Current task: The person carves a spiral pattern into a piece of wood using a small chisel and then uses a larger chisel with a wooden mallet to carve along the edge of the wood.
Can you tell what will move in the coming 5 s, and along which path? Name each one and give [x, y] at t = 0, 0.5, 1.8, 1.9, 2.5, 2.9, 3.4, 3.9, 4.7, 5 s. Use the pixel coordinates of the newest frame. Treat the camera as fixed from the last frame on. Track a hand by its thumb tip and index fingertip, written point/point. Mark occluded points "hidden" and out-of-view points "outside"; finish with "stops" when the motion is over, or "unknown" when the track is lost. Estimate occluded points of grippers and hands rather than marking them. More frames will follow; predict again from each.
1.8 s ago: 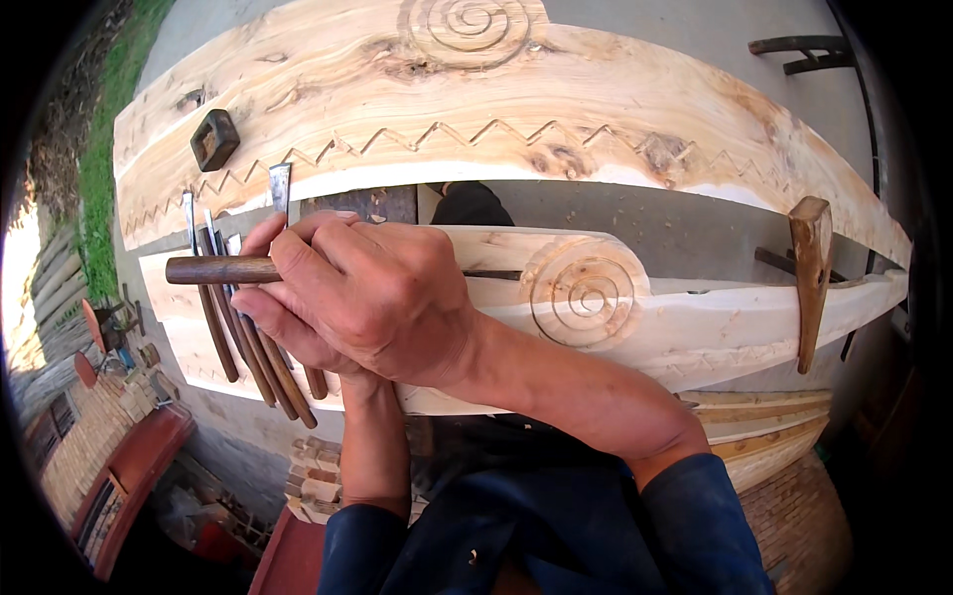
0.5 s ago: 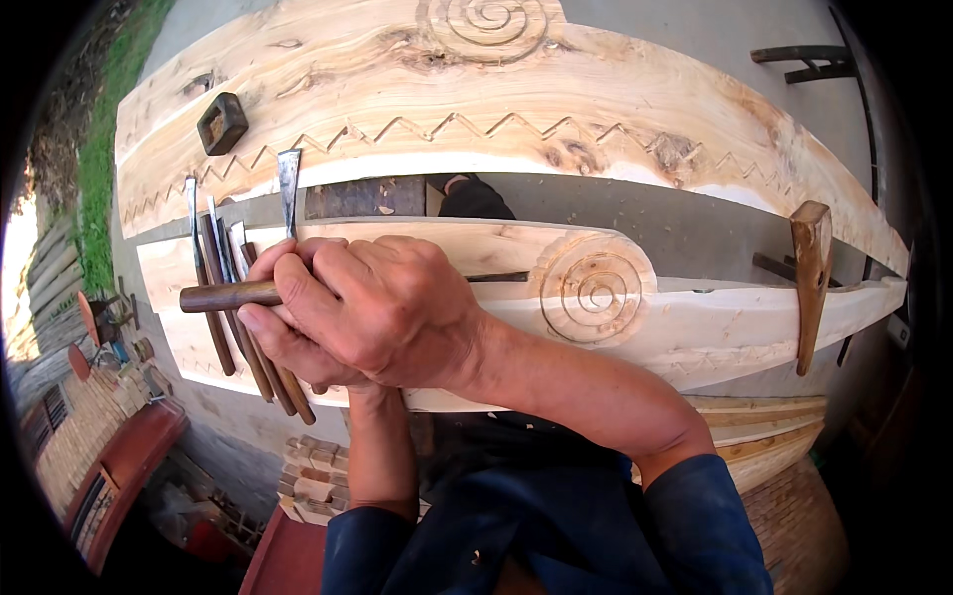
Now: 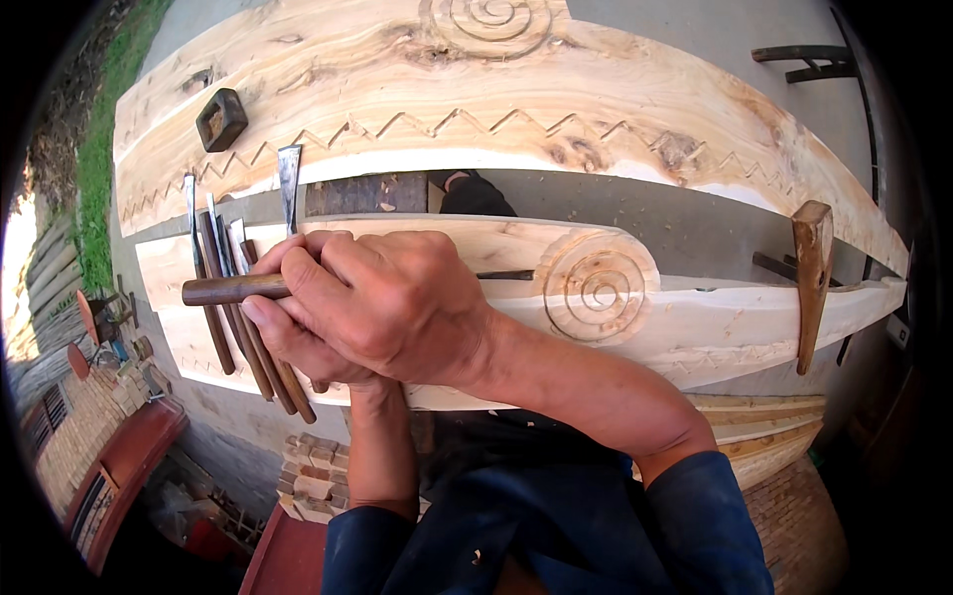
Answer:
small carving chisel with brown wooden handle: [357, 283] [373, 267] [371, 272] [370, 271] [366, 329] [365, 320] [365, 311] [378, 292] [369, 331] [370, 334]
left hand: [252, 314]/[296, 251] [274, 270]/[331, 242] [261, 284]/[326, 224] [264, 280]/[332, 221] [255, 377]/[285, 293] [252, 371]/[283, 302] [248, 348]/[271, 311] [268, 302]/[329, 251] [240, 386]/[270, 317] [254, 386]/[263, 343]
right hand: [278, 303]/[312, 268] [311, 277]/[325, 254] [306, 278]/[317, 256] [314, 273]/[322, 254] [281, 361]/[317, 324] [272, 366]/[311, 335] [298, 336]/[322, 324] [335, 298]/[336, 283] [280, 371]/[324, 338] [279, 379]/[330, 347]

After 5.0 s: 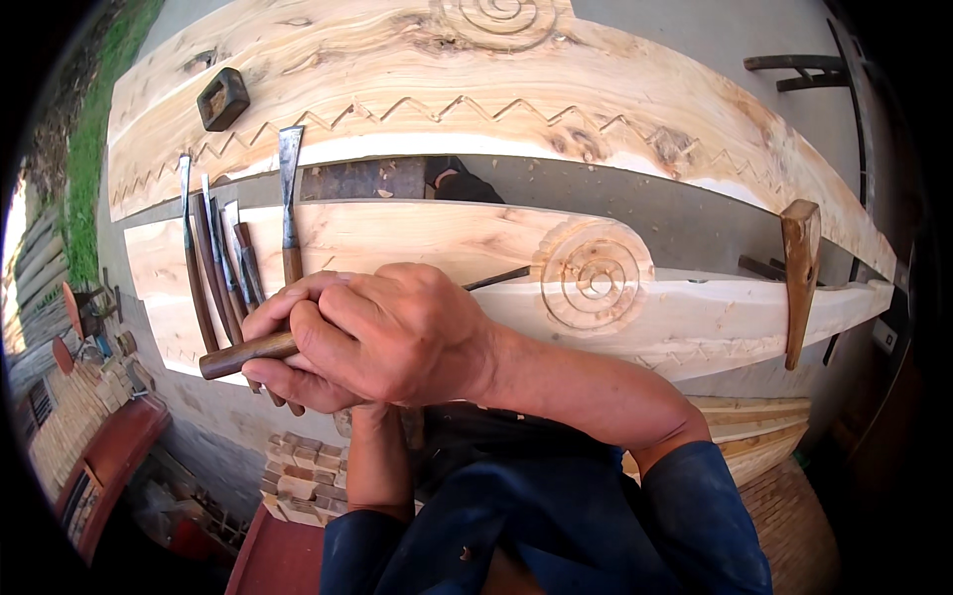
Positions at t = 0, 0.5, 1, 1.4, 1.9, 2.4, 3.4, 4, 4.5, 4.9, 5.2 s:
small carving chisel with brown wooden handle: [366, 317] [376, 272] [362, 308] [364, 306] [365, 299] [377, 289] [372, 236] [369, 277] [402, 354] [381, 351] [381, 349]
left hand: [243, 371]/[255, 325] [251, 284]/[324, 228] [244, 344]/[280, 279] [231, 349]/[256, 306] [228, 334]/[287, 276] [258, 299]/[329, 252] [282, 293]/[304, 215] [257, 304]/[297, 244] [303, 406]/[347, 322] [288, 417]/[323, 321] [289, 408]/[317, 309]
right hand: [272, 360]/[327, 327] [318, 282]/[338, 278] [269, 349]/[314, 316] [269, 350]/[317, 315] [280, 333]/[319, 312] [327, 305]/[331, 288] [319, 251]/[334, 225] [308, 292]/[331, 276] [321, 385]/[367, 359] [307, 413]/[331, 362] [306, 410]/[334, 368]

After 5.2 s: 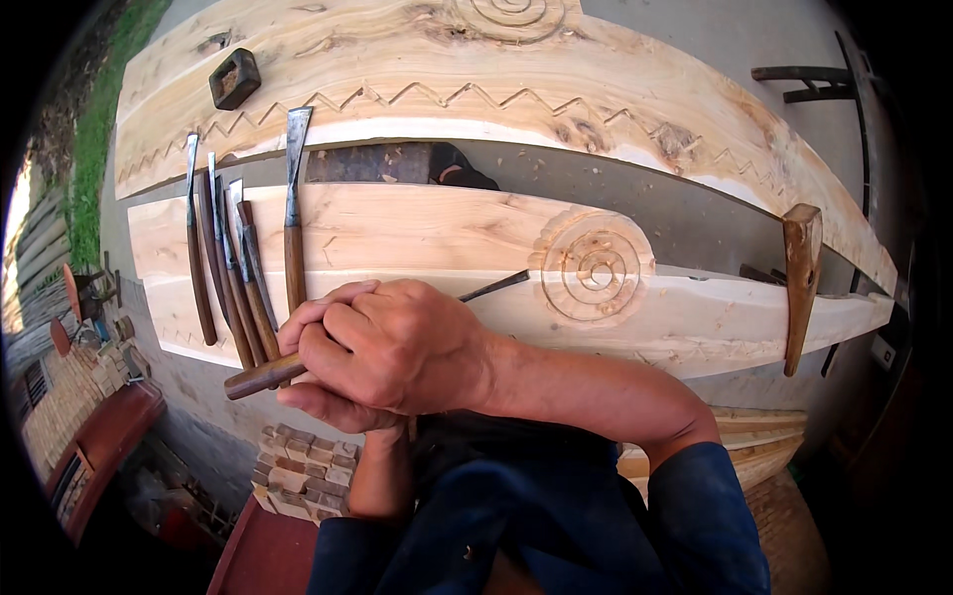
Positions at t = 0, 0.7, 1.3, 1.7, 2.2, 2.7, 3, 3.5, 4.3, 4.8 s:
small carving chisel with brown wooden handle: [377, 332] [376, 307] [370, 293] [364, 370] [372, 330] [368, 322] [368, 301] [370, 298] [384, 345] [382, 332]
left hand: [281, 387]/[315, 290] [307, 336]/[333, 257] [345, 309]/[390, 264] [348, 479]/[379, 335] [296, 365]/[329, 302] [304, 381]/[334, 281] [304, 332]/[346, 258] [98, 249]/[240, 192] [102, 366]/[235, 276] [179, 408]/[302, 324]
right hand: [297, 389]/[328, 348] [324, 331]/[326, 289] [339, 306]/[353, 277] [313, 402]/[332, 356] [302, 389]/[333, 320] [302, 364]/[333, 319] [320, 318]/[333, 298] [317, 328]/[354, 306] [333, 351]/[346, 336] [321, 375]/[349, 349]

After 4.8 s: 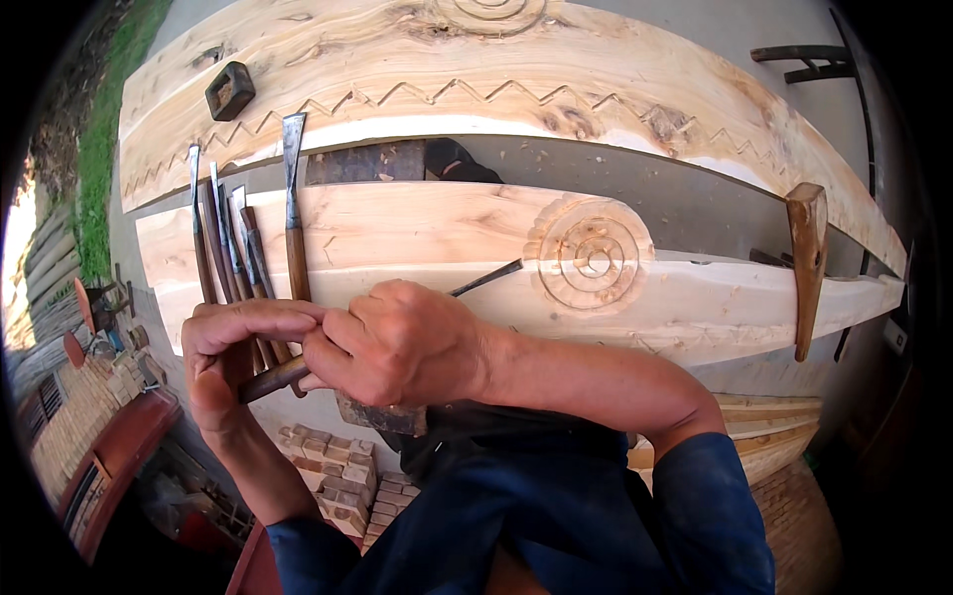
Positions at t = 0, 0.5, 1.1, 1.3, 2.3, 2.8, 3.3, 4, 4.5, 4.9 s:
small carving chisel with brown wooden handle: [381, 327] [373, 308] [381, 292] [387, 354] [392, 311] [388, 340] [386, 339] [377, 332] [376, 323] [386, 317]
left hand: [186, 404]/[304, 323] [152, 336]/[289, 291] [158, 279]/[288, 256] [189, 426]/[301, 343] [201, 314]/[320, 288] [190, 376]/[313, 336] [189, 375]/[311, 338] [88, 409]/[183, 308] [117, 420]/[252, 280] [145, 398]/[284, 286]
right hand: [325, 372]/[351, 345] [319, 344]/[337, 317] [333, 314]/[344, 290] [338, 383]/[352, 361] [337, 353]/[359, 329] [337, 383]/[358, 359] [337, 380]/[357, 357] [329, 371]/[354, 349] [334, 357]/[356, 342] [335, 351]/[360, 335]

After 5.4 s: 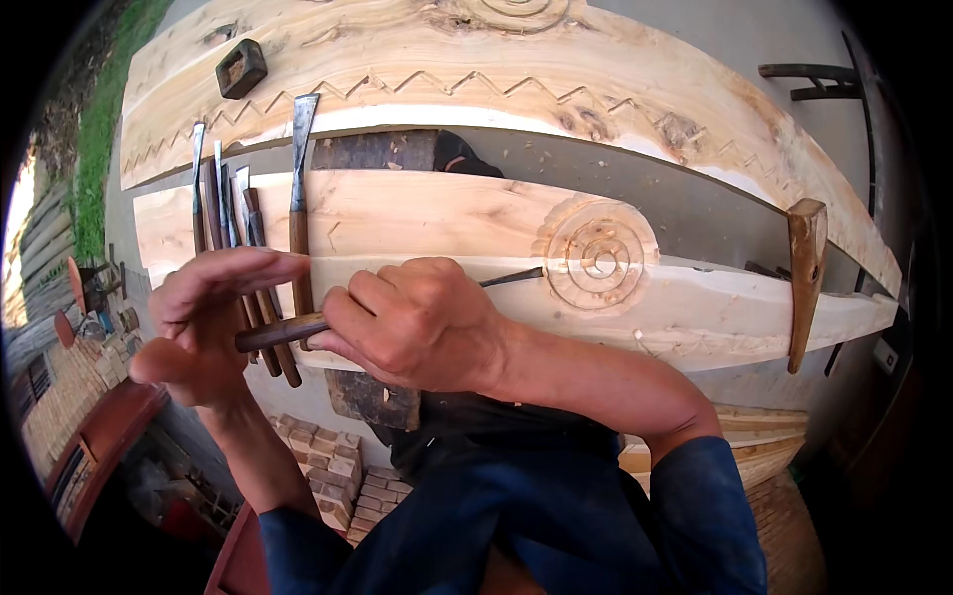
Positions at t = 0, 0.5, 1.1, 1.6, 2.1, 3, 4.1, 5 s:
small carving chisel with brown wooden handle: [389, 305] [390, 341] [387, 333] [383, 320] [388, 300] [388, 335] [395, 318] [405, 330]
left hand: [127, 384]/[260, 247] [169, 422]/[301, 331] [147, 411]/[297, 328] [146, 365]/[293, 310] [151, 298]/[297, 268] [162, 376]/[305, 333] [120, 394]/[261, 273] [200, 420]/[323, 322]
right hand: [336, 338]/[360, 320] [342, 377]/[349, 355] [334, 369]/[354, 348] [328, 356]/[344, 330] [341, 324]/[351, 298] [330, 384]/[352, 354] [340, 360]/[372, 337] [353, 370]/[374, 354]

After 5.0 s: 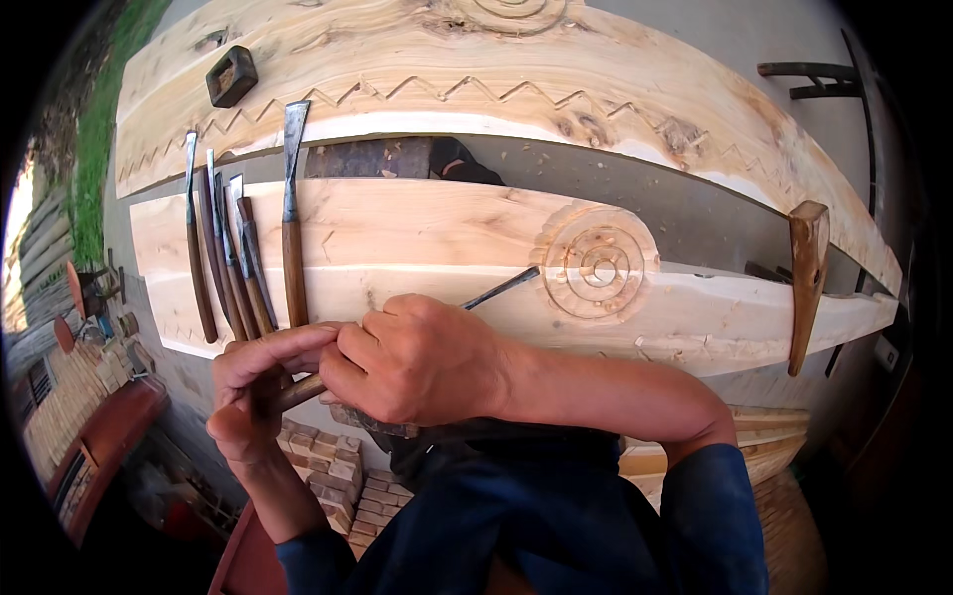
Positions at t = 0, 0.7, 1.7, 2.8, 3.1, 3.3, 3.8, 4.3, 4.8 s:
small carving chisel with brown wooden handle: [404, 341] [425, 383] [410, 378] [404, 366] [404, 364] [403, 361] [426, 402] [421, 389] [419, 388]
left hand: [198, 436]/[321, 332] [289, 496]/[362, 382] [223, 475]/[323, 362] [170, 514]/[265, 354] [231, 519]/[310, 343] [148, 503]/[234, 349] [279, 531]/[359, 410] [266, 518]/[352, 402] [263, 520]/[351, 399]
right hand: [351, 381]/[372, 364] [387, 414]/[398, 401] [369, 419]/[383, 396] [354, 415]/[386, 384] [357, 413]/[390, 382] [355, 409]/[389, 381] [390, 443]/[395, 423] [378, 436]/[390, 411] [375, 436]/[392, 411]

